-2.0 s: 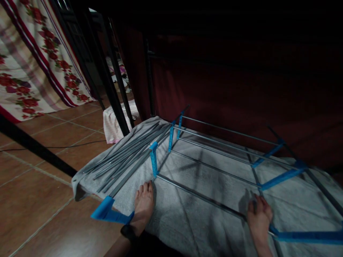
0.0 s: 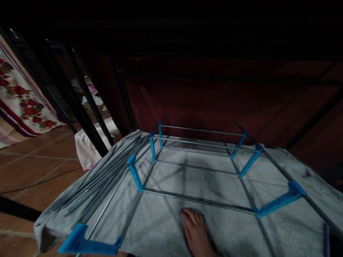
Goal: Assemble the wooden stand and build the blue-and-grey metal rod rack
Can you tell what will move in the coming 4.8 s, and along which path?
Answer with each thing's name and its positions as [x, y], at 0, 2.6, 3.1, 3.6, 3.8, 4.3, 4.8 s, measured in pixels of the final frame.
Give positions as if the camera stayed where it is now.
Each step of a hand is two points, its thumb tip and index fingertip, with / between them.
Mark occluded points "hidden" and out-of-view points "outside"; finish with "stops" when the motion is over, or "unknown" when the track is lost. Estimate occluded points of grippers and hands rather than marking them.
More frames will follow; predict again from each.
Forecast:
grey metal rod: hidden [200, 189] [193, 179] [195, 172] [195, 169] [198, 169] [199, 166]
right hand: [189, 224]/[180, 214] [217, 187]/[216, 187] [210, 183]/[209, 182] [211, 173]/[211, 172] [209, 172]/[210, 171] [209, 171]/[210, 171] [216, 169]/[216, 168]

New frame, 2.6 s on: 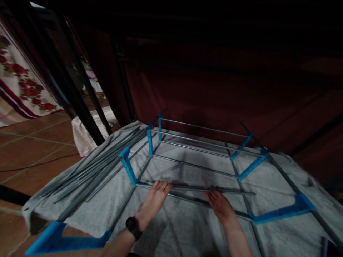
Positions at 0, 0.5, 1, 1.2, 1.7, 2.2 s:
grey metal rod: [196, 189] [190, 178] [192, 170] [192, 167] [196, 168] [197, 165]
left hand: [163, 191]/[173, 188] [164, 173]/[170, 171] [168, 167]/[172, 167] [171, 165]/[175, 164] [172, 164]/[177, 162] [174, 156]/[179, 156]
right hand: [213, 189]/[212, 189] [206, 183]/[206, 182] [209, 174]/[209, 173] [207, 172]/[208, 171] [207, 171]/[208, 170] [214, 169]/[215, 169]

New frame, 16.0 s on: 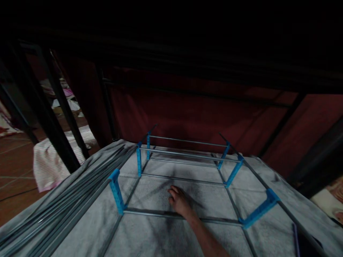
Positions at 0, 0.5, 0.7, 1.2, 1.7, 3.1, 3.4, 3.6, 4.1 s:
grey metal rod: hidden [186, 214] [188, 207] [176, 189] [183, 163] [184, 154] stops
right hand: [171, 199]/[167, 191] [196, 194]/[186, 195] [205, 191]/[196, 191] [181, 193]/[175, 188] [183, 164]/[181, 164] [175, 152]/[174, 151] [175, 149]/[173, 149] [174, 148]/[173, 148] [178, 151]/[175, 145]

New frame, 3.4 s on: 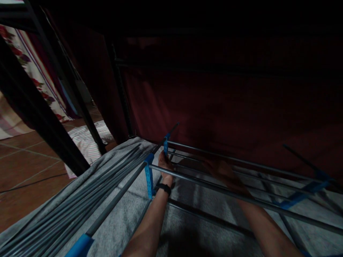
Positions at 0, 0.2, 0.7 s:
left hand: [166, 157]/[165, 151] [166, 157]/[165, 150] [182, 169]/[179, 156]
right hand: [204, 164]/[201, 161] [204, 162]/[201, 160] [211, 169]/[206, 158]

